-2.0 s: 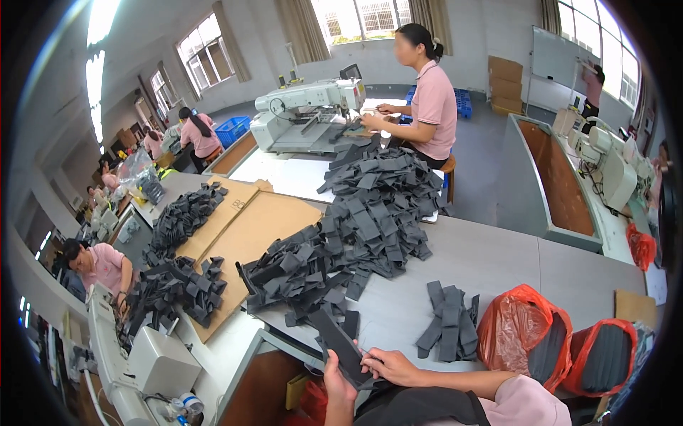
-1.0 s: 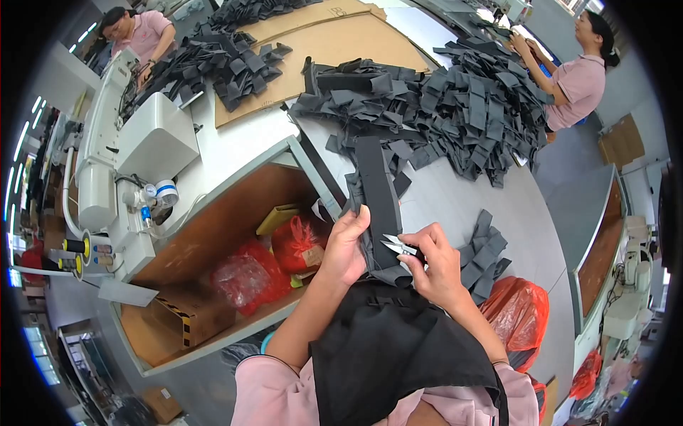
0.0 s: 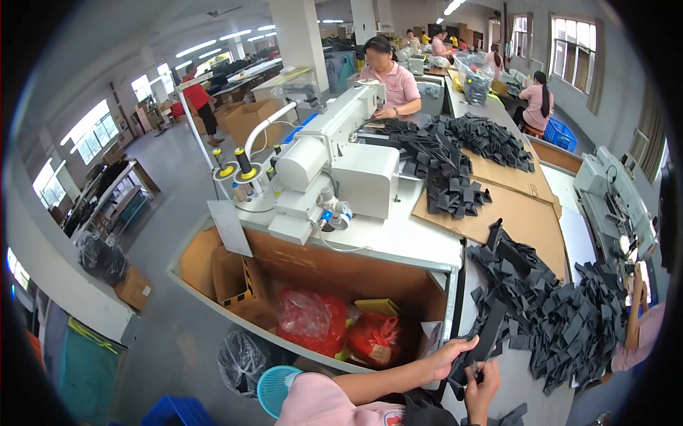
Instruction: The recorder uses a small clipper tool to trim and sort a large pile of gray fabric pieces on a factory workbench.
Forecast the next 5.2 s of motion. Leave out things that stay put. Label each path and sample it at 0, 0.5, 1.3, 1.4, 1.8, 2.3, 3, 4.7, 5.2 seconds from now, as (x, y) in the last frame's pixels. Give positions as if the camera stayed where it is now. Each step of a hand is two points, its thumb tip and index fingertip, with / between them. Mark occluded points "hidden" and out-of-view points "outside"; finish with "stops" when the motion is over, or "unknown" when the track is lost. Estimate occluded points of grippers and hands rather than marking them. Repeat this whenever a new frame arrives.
dark gray fabric strip: (486, 337) (473, 316) (484, 327) (485, 327) (488, 329) (486, 337) (481, 348) (479, 344) (480, 350)
black-handled thread snips: (478, 374) (445, 389) (466, 380) (464, 380) (465, 380) (487, 377) (483, 382) (480, 385) (483, 389)
left hand: (477, 338)/(489, 346) (467, 311)/(481, 318) (478, 317)/(490, 326) (479, 317)/(491, 326) (482, 319)/(493, 328) (479, 324)/(492, 336) (476, 335)/(487, 344) (474, 336)/(479, 343) (477, 340)/(482, 350)
right hand: (468, 373)/(473, 372) (438, 388)/(440, 376) (461, 385)/(472, 374) (459, 385)/(470, 374) (463, 384)/(471, 376) (481, 382)/(494, 371) (481, 386)/(492, 377) (474, 387)/(487, 379) (477, 390)/(488, 384)

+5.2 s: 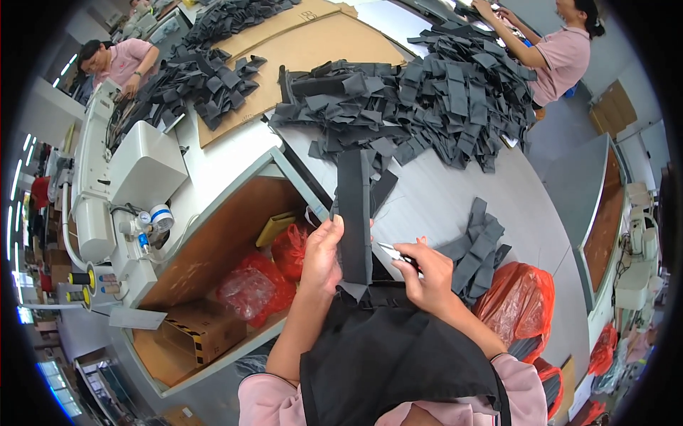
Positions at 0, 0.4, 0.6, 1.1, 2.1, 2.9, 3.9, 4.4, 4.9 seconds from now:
dark gray fabric strip: (354, 218) (356, 221) (362, 224) (369, 229) (376, 224) (377, 243) (375, 230) stops
black-handled thread snips: (400, 256) (395, 259) (388, 262) (387, 265) (387, 263) (406, 247) (409, 240) (440, 258) (418, 229)
left hand: (337, 213)/(357, 214) (339, 217)/(359, 221) (348, 219)/(366, 225) (355, 226)/(374, 232) (359, 227)/(367, 229) (369, 245)/(379, 227) (354, 221)/(379, 222) (355, 217)/(383, 219) (345, 212)/(380, 214)
right hand: (395, 262)/(400, 248) (390, 267)/(395, 250) (381, 269)/(385, 251) (381, 271)/(385, 255) (388, 269)/(391, 255) (392, 251)/(403, 228) (394, 243)/(401, 229) (422, 246)/(430, 243) (417, 237)/(423, 216)

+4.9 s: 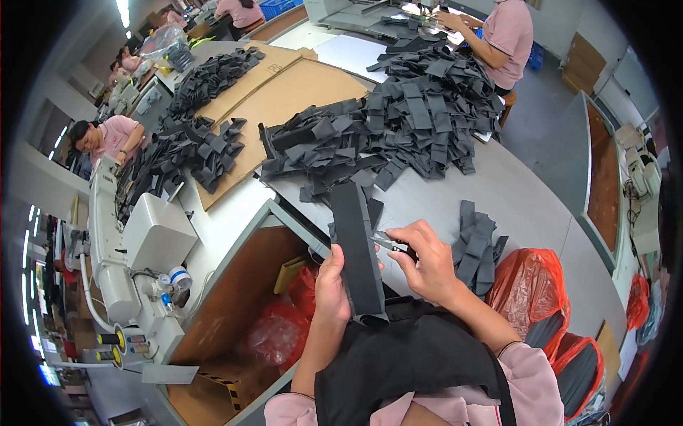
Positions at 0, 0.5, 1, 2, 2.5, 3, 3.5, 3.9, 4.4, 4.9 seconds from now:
dark gray fabric strip: (357, 250) (357, 258) (361, 260) (361, 283) (359, 293) (364, 303) (366, 302) (362, 300) (364, 300) (363, 286)
black-handled thread snips: (394, 245) (398, 238) (392, 244) (391, 229) (404, 230) (411, 240) (416, 239) (408, 253) (398, 255) (409, 247)
left hand: (329, 244)/(361, 240) (325, 246)/(365, 250) (336, 249)/(366, 248) (347, 271)/(369, 232) (346, 274)/(373, 245) (356, 285)/(389, 261) (355, 286)/(390, 260) (349, 284)/(389, 260) (349, 283)/(389, 273) (367, 282)/(375, 256)
right hand: (396, 252)/(394, 233) (397, 246)/(392, 228) (393, 251)/(390, 233) (395, 236)/(392, 220) (409, 242)/(400, 226) (417, 251)/(405, 237) (418, 253)/(408, 238) (414, 258)/(401, 248) (406, 257)/(392, 250) (409, 258)/(405, 241)

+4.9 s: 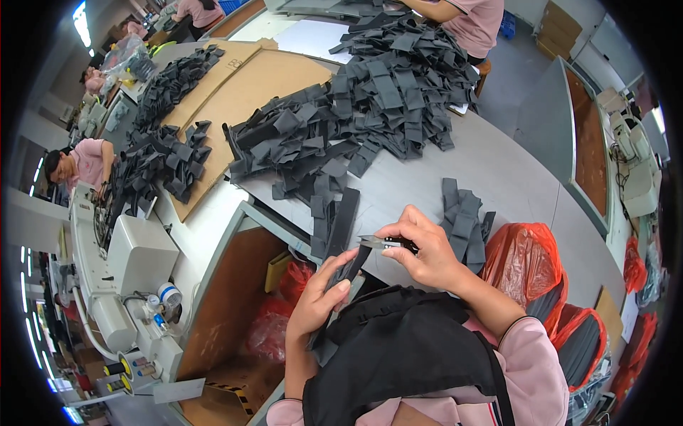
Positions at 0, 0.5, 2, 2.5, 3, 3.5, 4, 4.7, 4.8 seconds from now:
dark gray fabric strip: (344, 288) (353, 260) (362, 262) (365, 265) (371, 268) (373, 269) (373, 273) (364, 260) (360, 256)
black-handled thread snips: (386, 243) (391, 229) (390, 246) (393, 244) (386, 253) (383, 252) (398, 274) (397, 240) (395, 237)
left hand: (347, 284)/(352, 253) (361, 271)/(349, 233) (359, 257)/(371, 245) (366, 260)/(372, 246) (373, 263)/(379, 252) (375, 265)/(382, 254) (367, 275)/(378, 268) (363, 260)/(369, 252) (360, 260)/(368, 252)
right hand: (388, 254)/(382, 237) (374, 240)/(376, 223) (394, 254)/(395, 239) (397, 252)/(399, 238) (392, 257)/(388, 243) (390, 256)/(388, 245) (394, 271)/(391, 260) (393, 255)/(394, 232) (394, 247)/(395, 228)

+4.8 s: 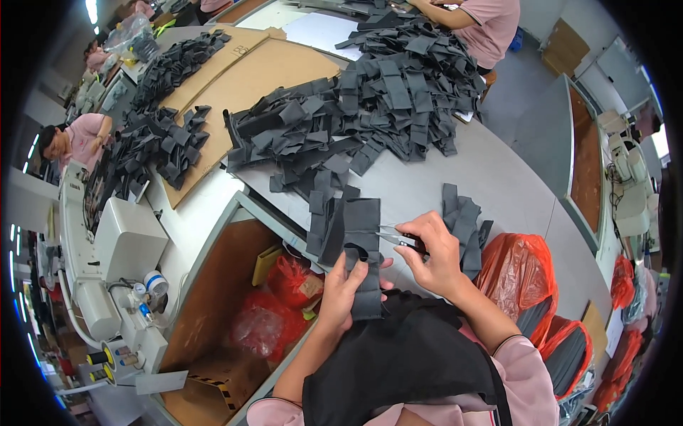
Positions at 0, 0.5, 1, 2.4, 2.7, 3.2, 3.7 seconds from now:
dark gray fabric strip: (364, 256) (363, 253) (360, 252) (367, 259) (369, 259) (375, 264) (348, 247)
black-handled thread snips: (402, 239) (390, 235) (397, 232) (373, 245) (375, 243) (384, 247) (391, 267)
left hand: (365, 259)/(371, 252) (362, 259)/(369, 251) (358, 258)/(367, 252) (363, 267)/(370, 258) (366, 266)/(374, 259) (371, 270)/(378, 263) (339, 250)/(354, 245)
right hand: (400, 248)/(404, 229) (396, 245)/(396, 227) (391, 241)/(397, 223) (383, 252)/(380, 236) (383, 251)/(381, 235) (389, 252)/(387, 238) (395, 271)/(394, 257)

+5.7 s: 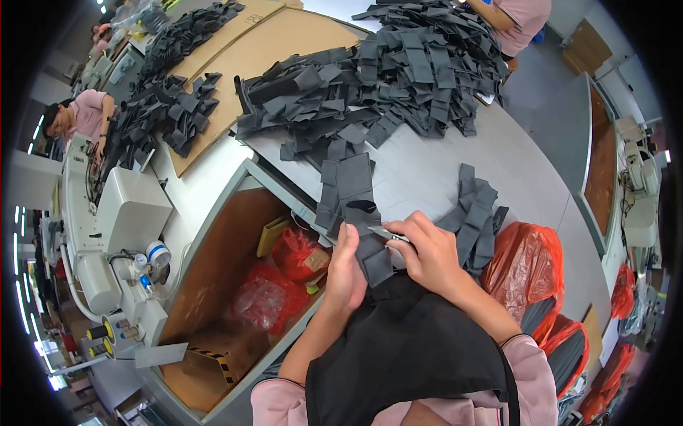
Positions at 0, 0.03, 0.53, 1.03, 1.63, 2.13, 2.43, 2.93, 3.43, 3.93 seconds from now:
dark gray fabric strip: (363, 218) (362, 219) (365, 226) (368, 224) (382, 232) (386, 237) (389, 239) (391, 245) (392, 251) (391, 255)
black-handled thread snips: (393, 234) (392, 235) (393, 244) (399, 234) (397, 237) (394, 243) (393, 246) (403, 247) stops
left hand: (348, 225)/(366, 218) (347, 226)/(366, 219) (357, 231)/(368, 222) (362, 231)/(371, 221) (378, 246)/(384, 240) unknown
right hand: (394, 243)/(392, 226) (393, 243)/(391, 226) (397, 250)/(392, 233) (396, 241)/(396, 228) (404, 244)/(397, 231) (404, 248)/(397, 234) (403, 250)/(393, 236) (413, 250)/(401, 238) (411, 255)/(401, 243) (408, 258)/(399, 243)

